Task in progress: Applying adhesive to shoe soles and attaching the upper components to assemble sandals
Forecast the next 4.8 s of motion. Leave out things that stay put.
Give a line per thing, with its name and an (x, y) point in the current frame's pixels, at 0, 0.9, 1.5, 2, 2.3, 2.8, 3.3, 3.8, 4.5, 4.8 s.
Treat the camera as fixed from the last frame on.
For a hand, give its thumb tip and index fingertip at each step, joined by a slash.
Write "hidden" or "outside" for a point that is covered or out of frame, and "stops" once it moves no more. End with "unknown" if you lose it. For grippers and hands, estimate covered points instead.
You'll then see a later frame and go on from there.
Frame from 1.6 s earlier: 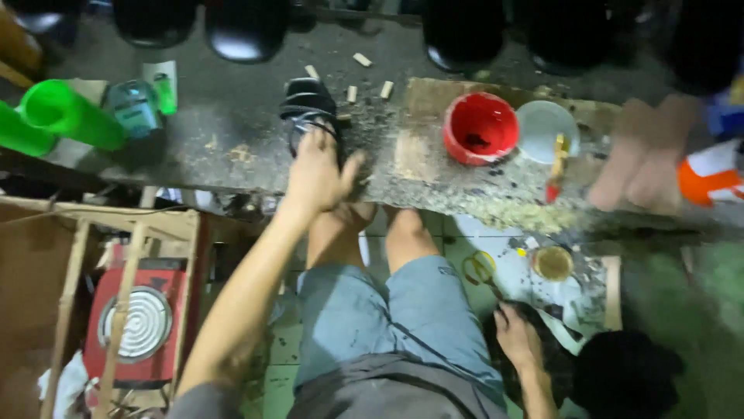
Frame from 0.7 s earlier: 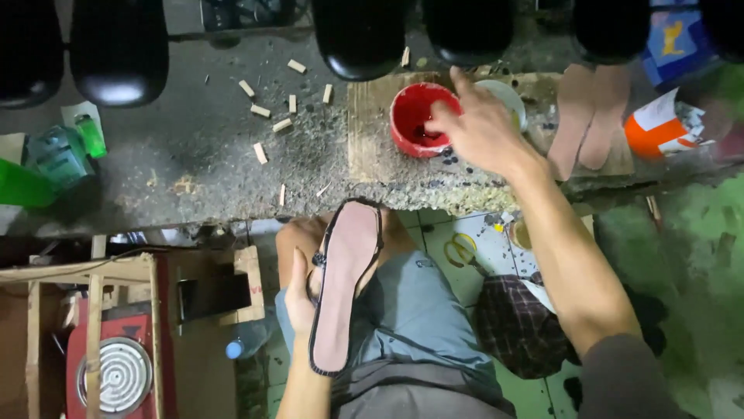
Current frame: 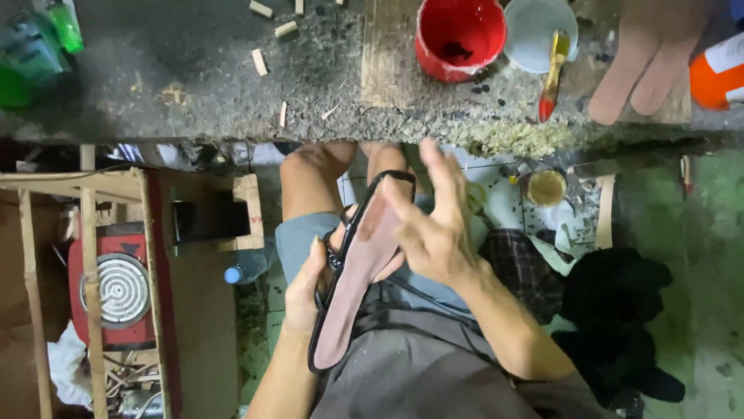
black strappy sandal with pink underside: (358, 268) (361, 275) (362, 268) (351, 264) (334, 257) (353, 264) (366, 276) (377, 270) (376, 258) (363, 254)
left hand: (318, 240)/(360, 211) (333, 246)/(365, 215) (335, 229)/(368, 197) (311, 227)/(345, 197) (278, 228)/(324, 196) (315, 235)/(364, 205) (337, 250)/(373, 219) (348, 251)/(380, 220) (352, 236)/(387, 216) (334, 228)/(370, 214)
right hand: (399, 240)/(379, 204) (392, 265)/(376, 228) (382, 250)/(371, 215) (404, 205)/(385, 178) (463, 10)/outside (401, 264)/(371, 230) (390, 302)/(374, 266) (408, 281)/(387, 247) (416, 254)/(394, 225) (402, 251)/(384, 222)

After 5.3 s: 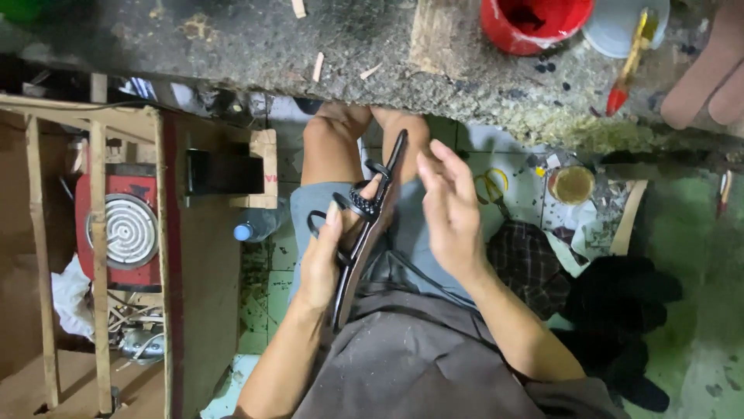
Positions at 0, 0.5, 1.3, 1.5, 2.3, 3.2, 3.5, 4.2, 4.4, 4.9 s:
black strappy sandal with pink underside: (366, 228) (334, 223) (369, 225) (373, 225) (384, 231) (353, 208) (378, 209) (386, 221) (395, 213) (394, 210)
left hand: (347, 206)/(387, 193) (285, 195)/(323, 197) (316, 191)/(357, 201) (327, 195)/(384, 175) (341, 202)/(398, 193) (301, 191)/(312, 223) (328, 188)/(379, 176) (334, 199)/(383, 187) (342, 200)/(396, 187) (350, 200)/(395, 184)
right hand: (428, 195)/(413, 165) (475, 50)/(483, 45) (397, 243)/(377, 189) (386, 239)/(382, 188) (398, 249)/(391, 203) (561, 40)/(518, 57) (402, 244)/(377, 210) (405, 285)/(383, 242) (398, 283)/(382, 235) (398, 267)/(387, 224)

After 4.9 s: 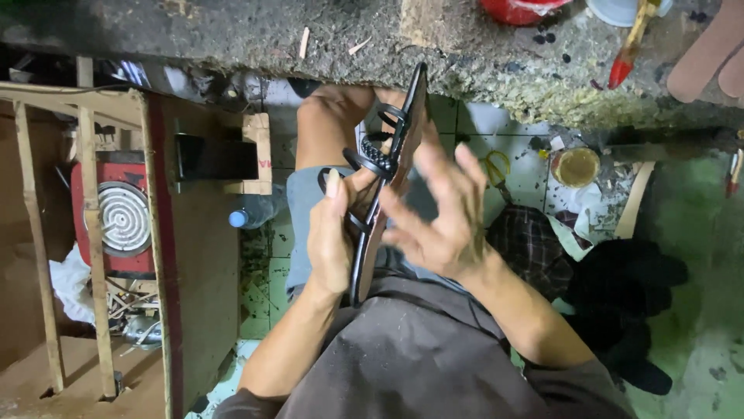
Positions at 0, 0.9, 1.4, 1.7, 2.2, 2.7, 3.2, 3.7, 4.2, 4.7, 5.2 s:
black strappy sandal with pink underside: (384, 186) (395, 169) (385, 173) (357, 175) (349, 166) (386, 172) (388, 175) (343, 175) (362, 164) (389, 171) (391, 163)
left hand: (338, 175)/(386, 160) (340, 175)/(387, 159) (335, 178)/(380, 161) (302, 162)/(337, 168) (295, 157)/(340, 134) (333, 167)/(374, 146) (330, 170)/(371, 146) (291, 163)/(335, 131) (306, 165)/(344, 136) (330, 177)/(372, 146) (326, 184)/(370, 148)
right hand: (388, 245)/(377, 202) (418, 255)/(382, 225) (401, 233)/(377, 196) (474, 92)/(470, 75) (522, 52)/(489, 46) (393, 267)/(364, 221) (386, 279)/(363, 237) outside (439, 184)/(423, 150) (398, 237)/(379, 190) (378, 274)/(357, 241)

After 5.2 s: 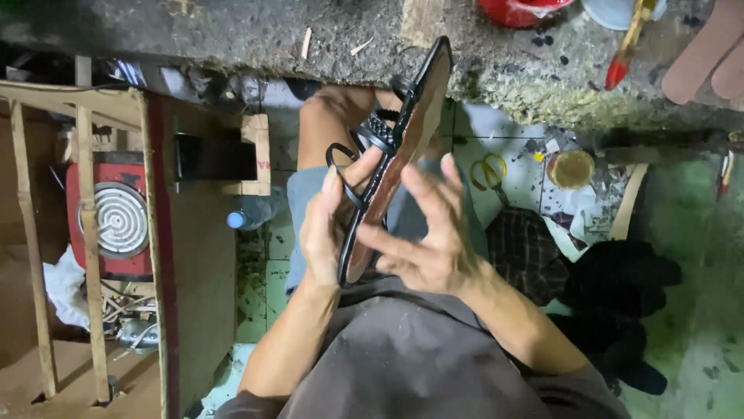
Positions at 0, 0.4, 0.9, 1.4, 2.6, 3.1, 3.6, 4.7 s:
black strappy sandal with pink underside: (393, 163) (385, 167) (390, 169) (394, 170) (374, 175) (354, 159) (386, 171) (414, 233)
left hand: (328, 183)/(372, 148) (332, 182)/(369, 153) (336, 176)/(378, 150) (332, 177)/(377, 154) (324, 166)/(348, 162) (271, 184)/(280, 131) (314, 186)/(341, 129) (378, 163)/(420, 179)
right hand: (380, 274)/(359, 240) (396, 252)/(379, 213) (380, 279)/(361, 242) (380, 295)/(357, 255) (574, 34)/outside (567, 8)/(520, 24) (405, 275)/(365, 226) (393, 293)/(367, 238)

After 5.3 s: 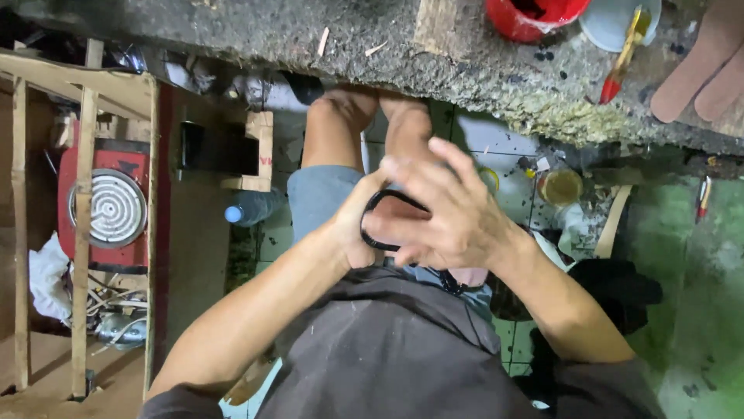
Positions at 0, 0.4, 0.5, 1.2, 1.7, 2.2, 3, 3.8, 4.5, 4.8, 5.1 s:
black strappy sandal with pink underside: (416, 233) (408, 208) (386, 193) (302, 125) (333, 217) (375, 240) (377, 250) (377, 247) (376, 234) (366, 244) (367, 206)
left hand: (410, 160)/(425, 193) (375, 142)/(401, 175) (335, 125)/(379, 158) (290, 165)/(277, 138) (300, 166)/(306, 168) (361, 203)/(345, 238) (364, 215)/(342, 249) (373, 205)/(350, 240) (375, 199)/(353, 232) (367, 188)/(371, 202) (367, 176)/(383, 180)
right hand: (395, 268)/(368, 225) (425, 266)/(394, 222) (453, 261)/(434, 207) (397, 213)/(412, 177) outside (423, 215)/(406, 163) (421, 211)/(416, 165) (405, 224)/(404, 185) (420, 238)/(396, 207) (441, 172)/(438, 149) (468, 161)/(455, 157)

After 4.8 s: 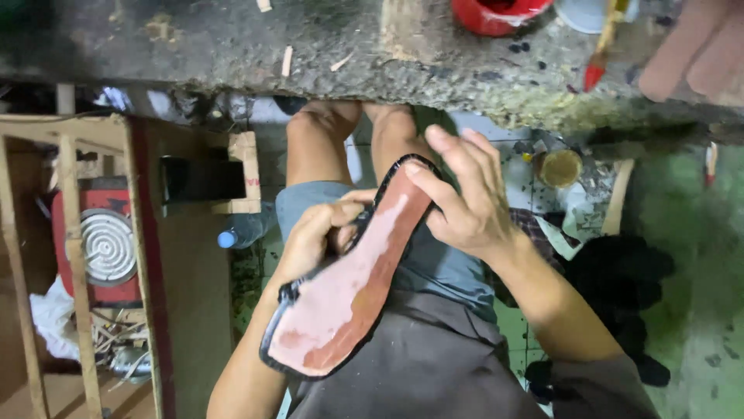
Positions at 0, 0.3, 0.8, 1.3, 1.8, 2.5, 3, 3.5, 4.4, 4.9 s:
black strappy sandal with pink underside: (352, 268) (347, 230) (305, 200) (327, 206) (346, 225) (337, 213) (356, 225) (356, 224) (356, 228) (362, 228)
left hand: (346, 210)/(352, 223) (346, 197)/(363, 198) (276, 201)/(289, 209) (271, 237)/(280, 255) (289, 239)/(286, 264) (278, 249)/(273, 274) (308, 263)/(289, 275) (305, 254)/(300, 277) (315, 259)/(318, 279) (319, 260)/(319, 281)
right hand: (418, 186)/(410, 166) (443, 173)/(429, 172) outside (463, 142)/(431, 123) (377, 228)/(356, 174) (513, 30)/(483, 32) (383, 234)/(364, 184) (390, 255)/(367, 205) (397, 219)/(389, 186) (411, 196)/(405, 167)

